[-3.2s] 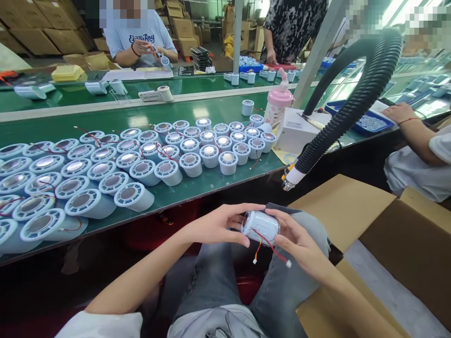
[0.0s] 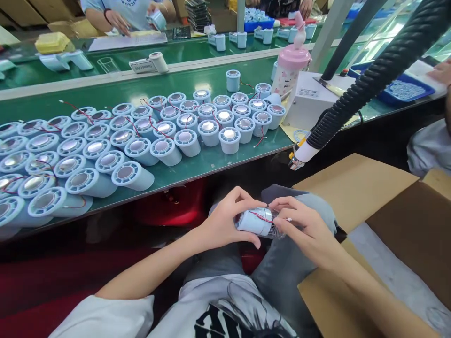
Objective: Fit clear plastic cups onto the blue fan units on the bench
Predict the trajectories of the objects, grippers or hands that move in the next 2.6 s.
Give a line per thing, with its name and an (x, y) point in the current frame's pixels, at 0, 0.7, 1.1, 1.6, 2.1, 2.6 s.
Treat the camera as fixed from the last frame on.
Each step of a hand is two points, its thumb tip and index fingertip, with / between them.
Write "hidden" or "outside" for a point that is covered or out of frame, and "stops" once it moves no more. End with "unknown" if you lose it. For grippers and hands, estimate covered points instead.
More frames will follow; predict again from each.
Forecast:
light blue fan unit: (254, 222) (257, 224) (257, 229) (259, 231) (262, 233) (256, 224)
clear plastic cup: (266, 223) (265, 224) (266, 229) (268, 233) (271, 234) (264, 226)
left hand: (264, 249)/(267, 208) (259, 252)/(266, 200) (256, 261)/(269, 204) (257, 264)/(273, 211) (257, 263)/(275, 214) (260, 244)/(261, 204)
right hand: (275, 219)/(278, 236) (272, 243)/(271, 217) (276, 237)/(272, 213) (278, 217)/(274, 217) (279, 205)/(273, 237) (273, 249)/(271, 224)

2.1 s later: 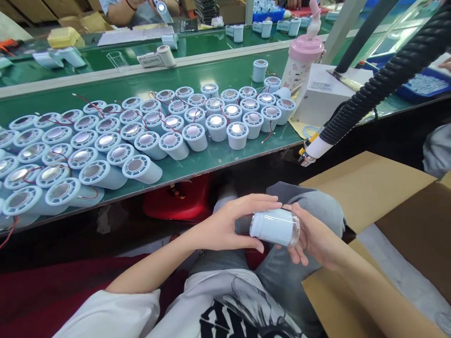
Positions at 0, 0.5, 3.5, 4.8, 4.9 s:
light blue fan unit: (272, 226) (266, 218) (256, 60) stops
clear plastic cup: (282, 228) (275, 219) (257, 66) stops
light blue fan unit: (237, 135) (237, 135) (246, 201) (266, 215) (265, 215)
clear plastic cup: hidden hidden (407, 232) (275, 217) (275, 217)
left hand: (265, 257)/(284, 208) (269, 238)/(269, 199) (251, 174)/(259, 189) (268, 236)/(271, 193) (266, 241)/(272, 194)
right hand: (287, 200)/(280, 232) (280, 243)/(280, 218) (383, 201)/(355, 206) (278, 233)/(276, 209) (279, 234)/(276, 209)

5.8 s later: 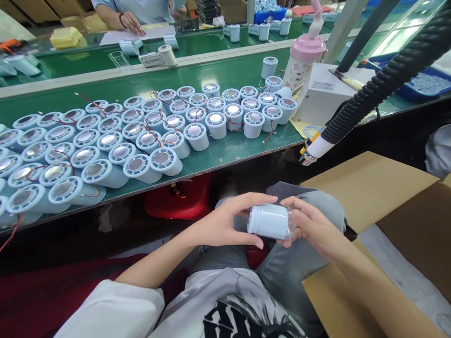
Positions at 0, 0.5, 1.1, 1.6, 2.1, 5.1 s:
light blue fan unit: (268, 222) (270, 224) (268, 221) (269, 222) (269, 223) (211, 72)
clear plastic cup: (278, 223) (282, 226) (291, 225) (292, 227) (291, 227) (211, 76)
left hand: (264, 254)/(279, 200) (262, 256)/(282, 205) (264, 253)/(278, 208) (263, 246)/(274, 233) (265, 252)/(268, 205) unknown
right hand: (286, 208)/(279, 209) (287, 199)/(278, 220) (295, 199)/(286, 218) (294, 199)/(284, 220) (294, 199)/(282, 221) unknown

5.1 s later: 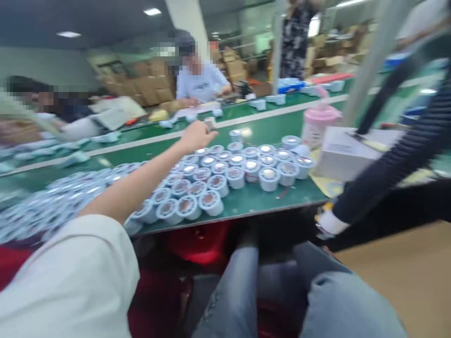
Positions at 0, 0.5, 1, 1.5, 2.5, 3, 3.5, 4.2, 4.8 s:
light blue fan unit: (211, 203) (206, 208) (221, 257) (260, 306) (270, 299) (268, 306) (269, 308) (266, 305) (264, 306)
clear plastic cup: hidden hidden hidden (300, 306) (281, 306) (281, 313) (282, 315) (297, 319) (293, 321)

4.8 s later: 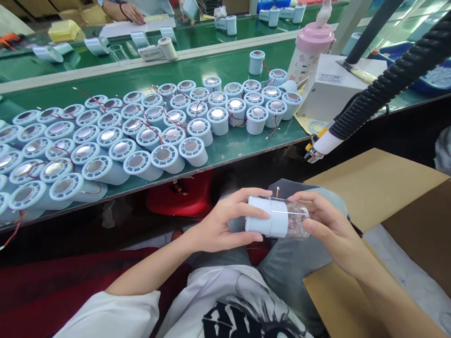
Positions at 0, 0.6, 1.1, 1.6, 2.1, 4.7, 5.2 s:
light blue fan unit: (267, 217) (269, 219) (270, 222) (270, 224) (271, 230) (219, 54) (219, 54)
clear plastic cup: (290, 220) (290, 222) (282, 225) (284, 227) (284, 232) (219, 61) (219, 61)
light blue fan unit: hidden hidden hidden (221, 138) (221, 138) (221, 138) (210, 144)
left hand: (261, 245)/(272, 224) (263, 247)/(261, 243) (265, 258)/(273, 196) (267, 263)/(276, 200) (265, 261)/(278, 213) (230, 143)/(204, 136) (223, 146)/(208, 139)
right hand: (298, 218)/(290, 203) (297, 218)/(290, 205) (290, 214)/(282, 213) (290, 205)/(282, 219) (288, 203)/(275, 236) unknown

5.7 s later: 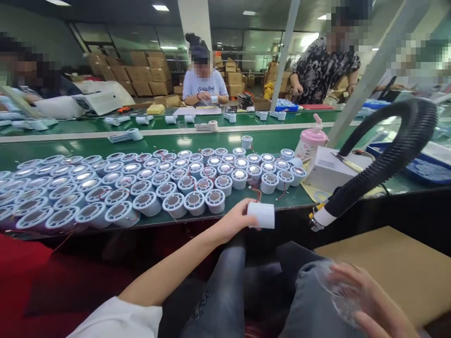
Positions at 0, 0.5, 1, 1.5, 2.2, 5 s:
light blue fan unit: (261, 215) (279, 272) (287, 279) (285, 275) (287, 282) (243, 140)
clear plastic cup: (340, 293) (307, 282) (295, 284) (294, 280) (297, 287) (243, 143)
left hand: (260, 219)/(261, 206) (291, 284)/(287, 266) (287, 310)/(298, 264) (284, 306)/(292, 249) (283, 316)/(296, 259) (239, 143)/(228, 144)
right hand: (351, 304)/(334, 272) (297, 293)/(300, 295) (311, 266)/(315, 287) (300, 302)/(298, 269) (308, 284)/(299, 271) unknown

